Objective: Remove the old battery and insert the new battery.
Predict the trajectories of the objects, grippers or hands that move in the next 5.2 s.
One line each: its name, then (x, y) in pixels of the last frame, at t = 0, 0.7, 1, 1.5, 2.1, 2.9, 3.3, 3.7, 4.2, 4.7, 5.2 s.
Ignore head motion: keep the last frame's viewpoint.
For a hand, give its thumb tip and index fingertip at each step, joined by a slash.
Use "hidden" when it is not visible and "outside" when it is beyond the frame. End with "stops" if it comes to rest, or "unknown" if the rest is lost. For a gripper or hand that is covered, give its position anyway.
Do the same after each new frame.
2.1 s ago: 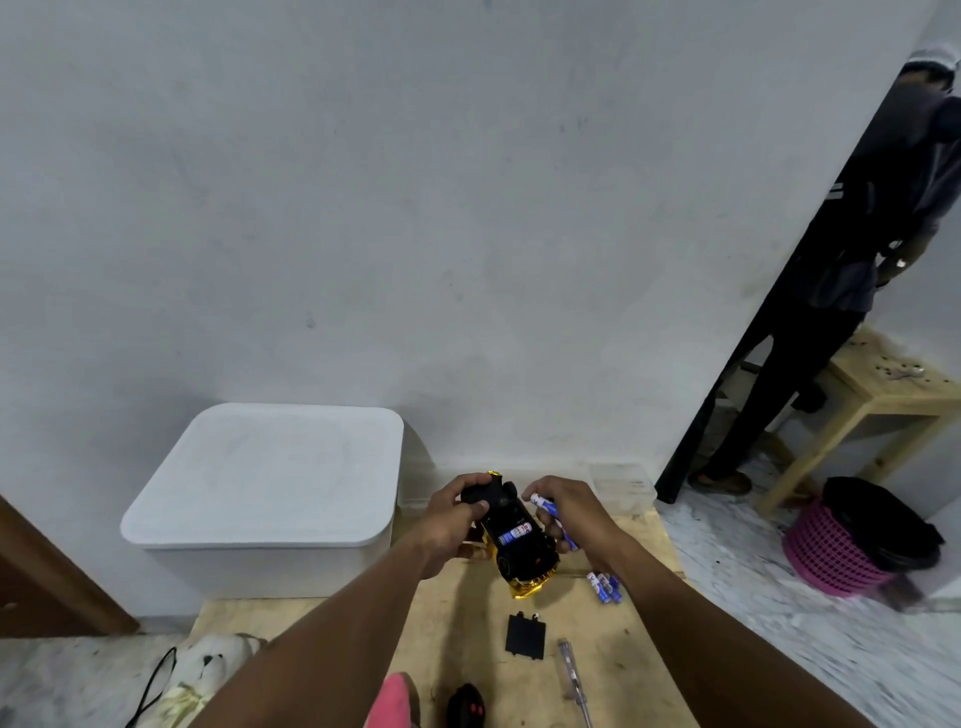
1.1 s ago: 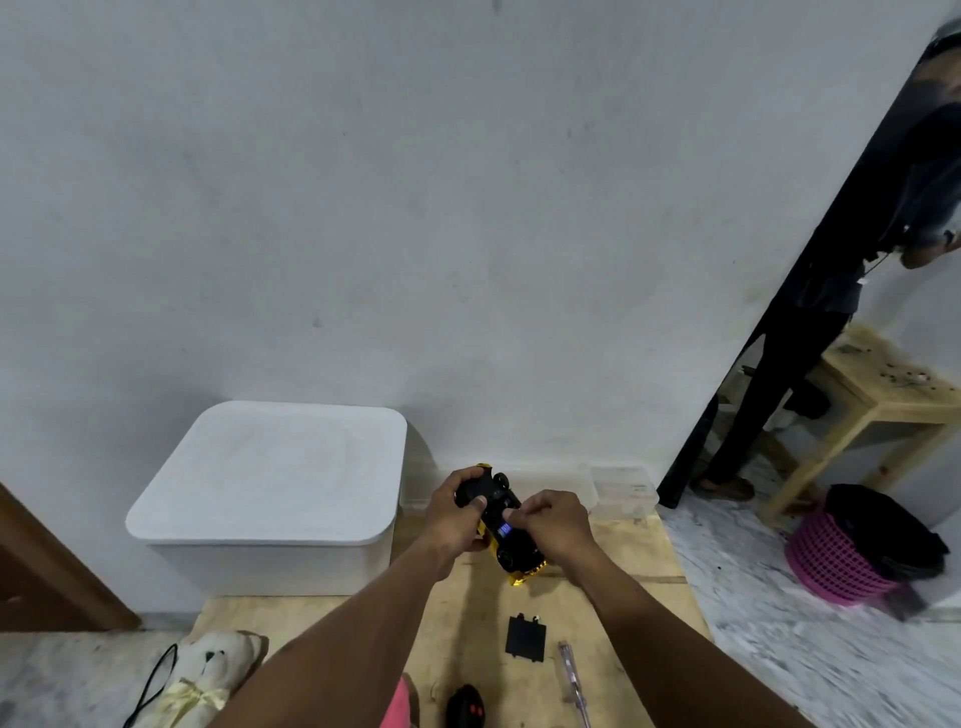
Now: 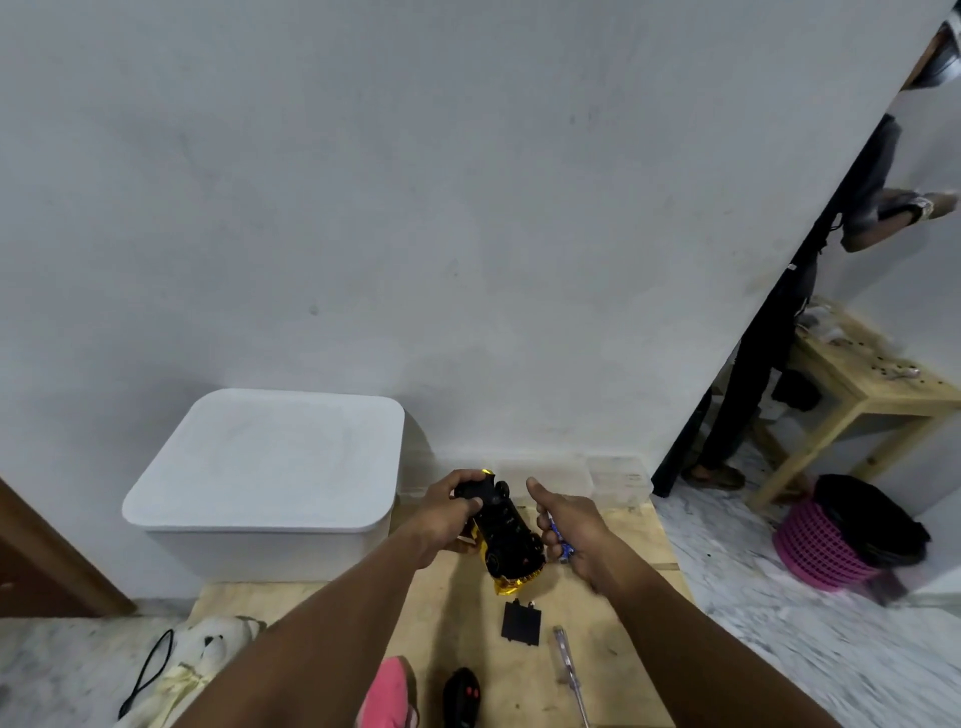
yellow and black toy car: (503, 533) (474, 577) (470, 593) (461, 598) hidden hidden hidden hidden hidden hidden hidden
small clear plastic box with lid: (617, 479) (617, 479) (617, 479) (617, 479) (617, 479) (616, 475) (613, 477) (618, 473) (625, 459) (626, 453) (633, 475)
bunch of blue and white batteries: (559, 536) hidden hidden hidden hidden hidden hidden hidden hidden hidden (609, 489)
left hand: (474, 503)/(489, 480) (464, 538)/(466, 518) (460, 554)/(464, 533) (481, 530)/(479, 500) (607, 482)/(607, 469) (606, 492)/(611, 466) (603, 494)/(609, 469) (606, 489)/(607, 464) (609, 444)/(610, 439) (604, 446)/(611, 441) (609, 491)/(611, 474)
right hand: (528, 483)/(536, 511) (544, 578)/(564, 608) (549, 573)/(558, 602) (560, 537)/(580, 566) (645, 501)/(646, 481) (629, 512)/(627, 483) (628, 512)/(624, 489) (633, 483)/(632, 480) (620, 479)/(639, 492) (597, 478)/(591, 483) (657, 479)/(658, 472)

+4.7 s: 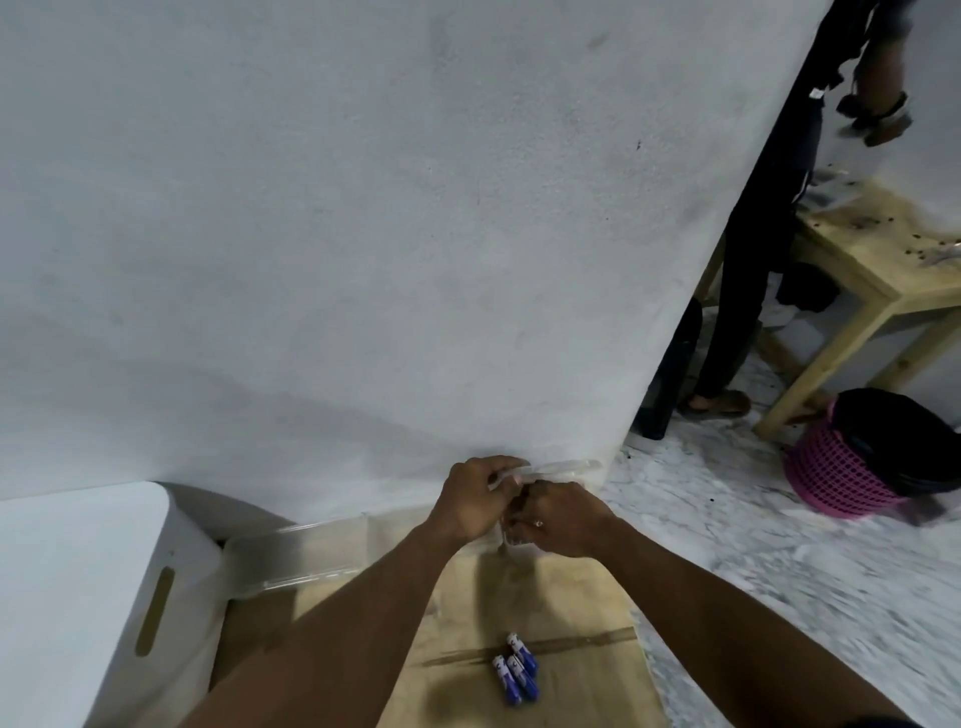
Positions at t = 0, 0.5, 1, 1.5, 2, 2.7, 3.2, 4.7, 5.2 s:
yellow and black toy car: hidden hidden (306, 713) (306, 713) (306, 713) outside (324, 704) (328, 660) (332, 669)
small clear plastic box with lid: (550, 483) (559, 523) (539, 529) (517, 538) (454, 661) stops
blue and white battery: (508, 680) (508, 680) (508, 680) (508, 680) (508, 680) (503, 666) hidden (281, 672) (300, 669)
blue and white battery: (522, 677) (522, 677) (522, 677) (522, 677) (522, 677) (510, 657) hidden (350, 656) (364, 649)
blue and white battery: (522, 653) (522, 653) (522, 653) (522, 653) (522, 653) (515, 643) hidden (371, 637) (384, 633)
left hand: (515, 478)/(528, 466) (528, 544)/(532, 514) (525, 542)/(533, 513) (517, 568)/(519, 523) (304, 658)/(313, 613) (309, 713)/(304, 699) (301, 685)/(299, 670) (279, 639)/(304, 632) (289, 641)/(303, 630)
right hand: (513, 522)/(511, 522) (592, 525)/(594, 511) (550, 555)/(551, 518) (547, 558)/(548, 512) (525, 646)/(523, 607) (495, 674)/(507, 608) (499, 667)/(495, 642) (310, 648)/(330, 642) (329, 661)/(341, 657)

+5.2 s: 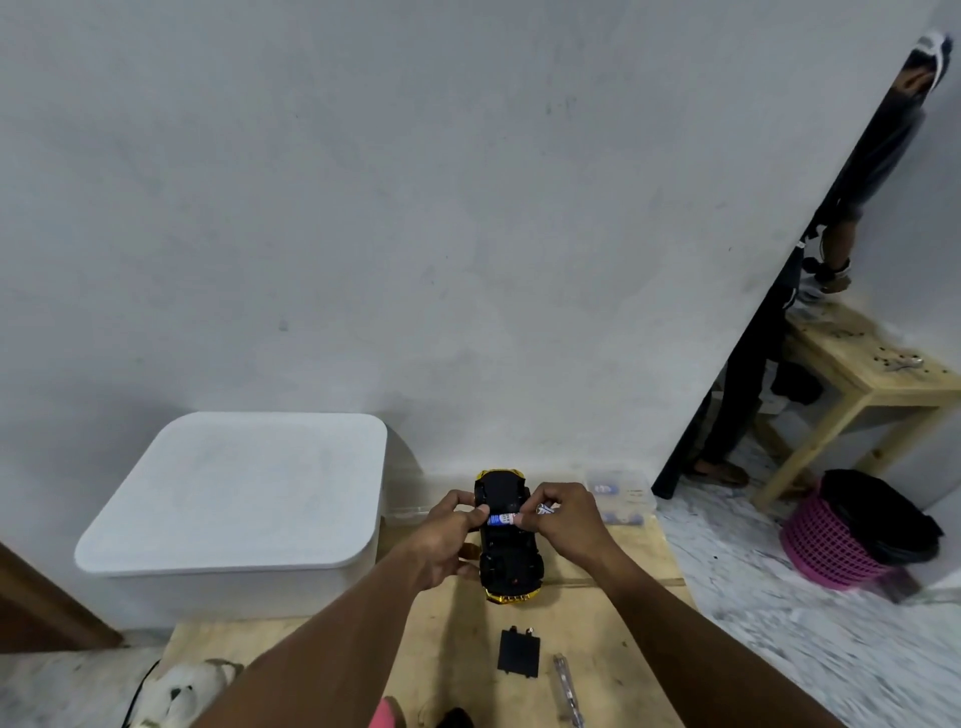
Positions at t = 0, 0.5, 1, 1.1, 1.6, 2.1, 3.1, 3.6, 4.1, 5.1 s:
yellow and black toy car: (506, 536) (502, 527) (504, 538) (505, 541) (505, 544) (510, 538) (498, 529) (500, 525) (494, 527) (484, 541)
blue and white battery: (545, 509) (547, 501) (537, 502) (531, 499) (504, 523) (518, 517) (497, 520) (491, 516) (491, 517) (483, 534)
blue and white battery: (551, 507) (564, 521) (558, 521) (543, 524) hidden hidden (522, 486) (509, 514) (494, 528) (485, 545)
left hand: (485, 510)/(488, 510) (480, 499)/(484, 505) (483, 511)/(487, 517) (482, 511)/(489, 519) (476, 513)/(491, 524) (489, 507)/(501, 517) (471, 504)/(483, 511) (472, 502)/(487, 509) (465, 505)/(479, 511) (459, 512)/(462, 504)
right hand: (515, 521)/(523, 519) (543, 497)/(529, 485) (532, 508)/(527, 502) (522, 509)/(521, 502) (492, 536)/(487, 518) (495, 528)/(492, 521) (517, 494)/(512, 465) (513, 503)/(523, 497) (508, 517)/(507, 510) (528, 528)/(529, 532)

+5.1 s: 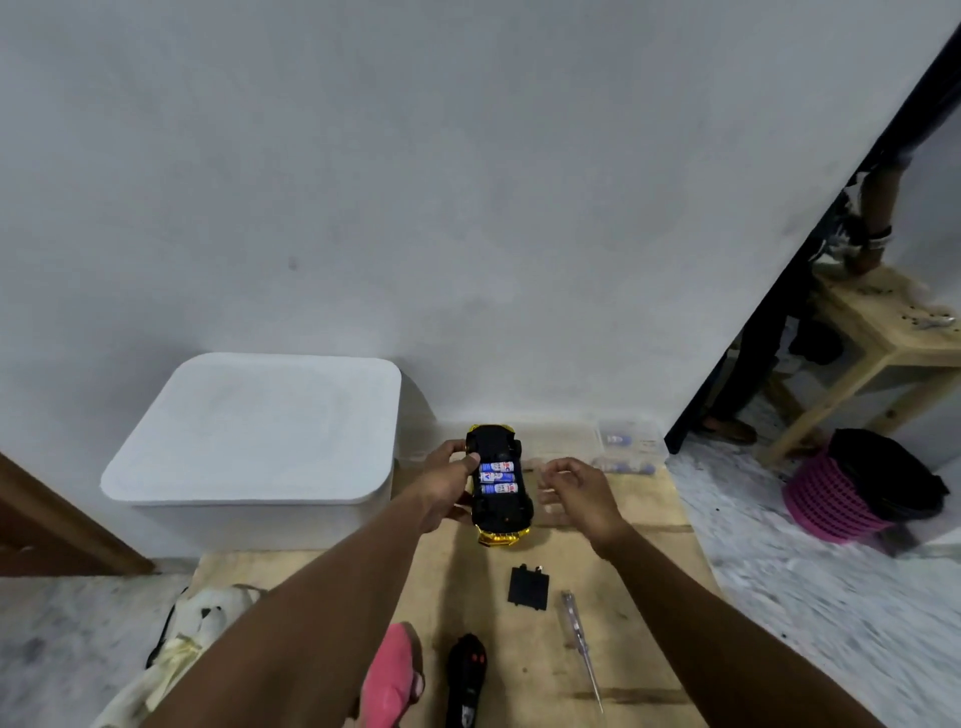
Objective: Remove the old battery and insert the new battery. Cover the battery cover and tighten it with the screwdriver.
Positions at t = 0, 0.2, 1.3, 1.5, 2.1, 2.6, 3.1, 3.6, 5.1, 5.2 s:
yellow and black toy car: (499, 483) (487, 500) (497, 484) (509, 467) (514, 472) (512, 478) (512, 474) (510, 470) (493, 468) (492, 468)
black battery cover: (527, 587) (527, 587) (525, 466) (515, 454) (520, 462) (519, 469) (517, 463) (511, 457) (495, 463) (494, 463)
blue and white battery: (497, 467) (486, 484) (490, 465) hidden hidden hidden hidden hidden hidden hidden
blue and white battery: (497, 477) (486, 494) (494, 476) hidden hidden hidden hidden hidden hidden hidden
blue and white battery: (499, 488) (487, 506) (497, 488) hidden hidden hidden hidden hidden hidden hidden
left hand: (474, 456)/(476, 448) (463, 472)/(466, 464) (474, 449)/(479, 443) (483, 433)/(492, 427) (486, 435)/(498, 431) (488, 439)/(500, 436) (486, 435)/(498, 432) (482, 430)/(498, 431) (490, 437)/(493, 419) (488, 438)/(491, 420)
right hand: (542, 473)/(543, 476) (535, 572)/(542, 543) (548, 450)/(539, 448) (533, 437)/(522, 436) (539, 434)/(524, 436) (541, 436)/(524, 444) (534, 434)/(518, 442) (510, 441)/(510, 438) stops

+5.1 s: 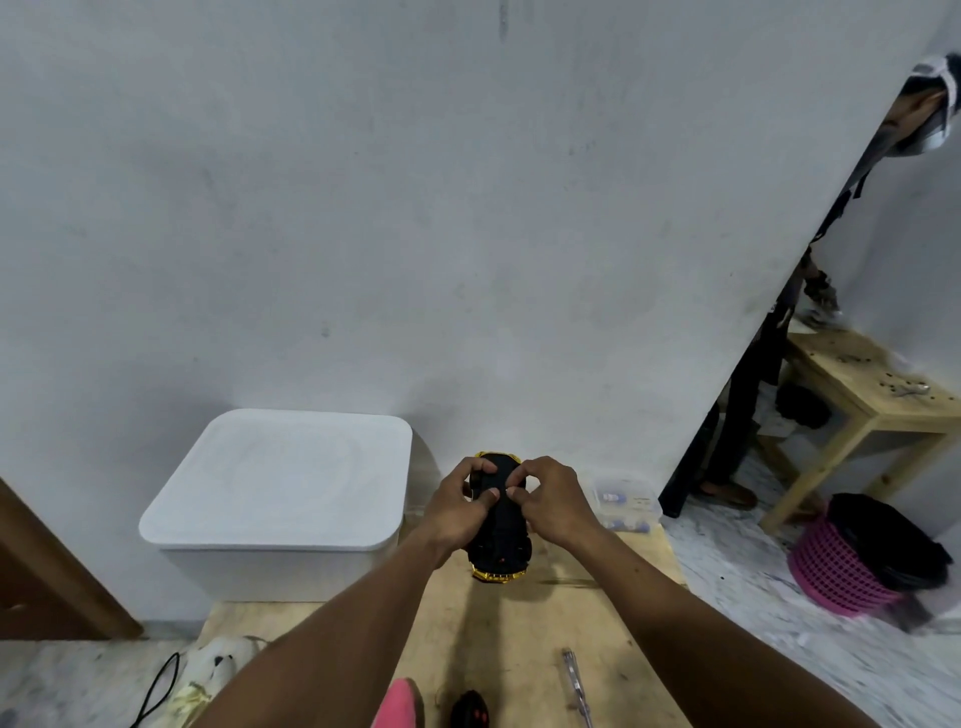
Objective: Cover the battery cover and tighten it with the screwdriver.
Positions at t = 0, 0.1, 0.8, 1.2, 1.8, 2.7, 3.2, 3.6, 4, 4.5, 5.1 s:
yellow and black toy car: (497, 518) (496, 518) (496, 534) (493, 544) (500, 528) (508, 520) (511, 519) (508, 518) stops
black battery cover: (500, 510) (499, 510) (499, 526) (495, 535) (503, 521) (511, 509) (515, 509) (512, 508) stops
clear-handled screwdriver: (577, 687) (577, 687) (577, 687) (581, 699) (564, 451) (534, 424) (534, 423) (531, 423) (544, 413) (529, 423) (519, 424)
left hand: (494, 488)/(497, 472) (493, 489)/(496, 472) (491, 502)/(502, 493) (483, 513)/(495, 509) (491, 497)/(508, 492) (498, 485)/(519, 480) (501, 484)/(522, 480) (499, 484)/(520, 481) stops
right hand: (512, 489)/(510, 491) (509, 489)/(508, 491) (511, 504)/(509, 503) (563, 681)/(575, 644) (563, 453)/(581, 417) (536, 426)/(545, 366) (541, 427)/(539, 367) (542, 426)/(531, 370) (551, 423)/(564, 363) (535, 425)/(538, 369) (529, 426)/(521, 372)

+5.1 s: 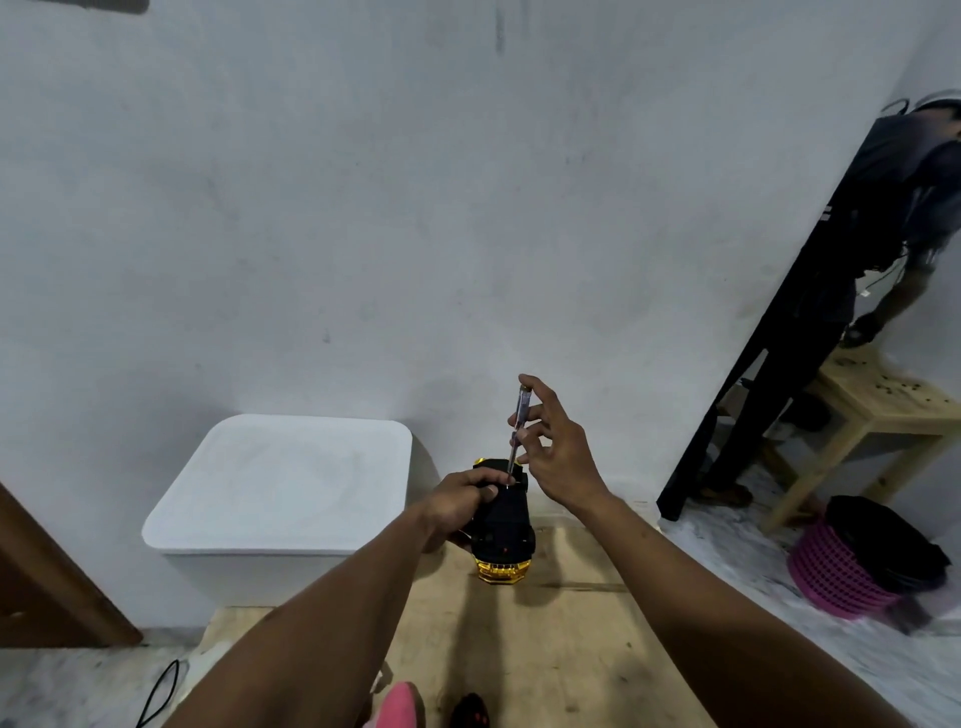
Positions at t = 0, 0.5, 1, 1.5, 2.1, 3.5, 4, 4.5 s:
clear-handled screwdriver: (518, 429) (512, 443) (514, 441) (512, 446) (508, 449) (505, 448) stops
left hand: (492, 487)/(513, 483) (493, 495)/(512, 492) (492, 498)/(512, 495) (486, 501)/(502, 495) (483, 505)/(503, 498) (480, 500)/(501, 491) (476, 495)/(496, 486) (480, 491)/(501, 482)
right hand: (528, 430)/(520, 377) (508, 443)/(513, 392) (519, 441)/(513, 393) (518, 437)/(511, 396) (509, 441)/(510, 401) (499, 440)/(502, 405) (507, 436)/(496, 391) (498, 430)/(493, 381)

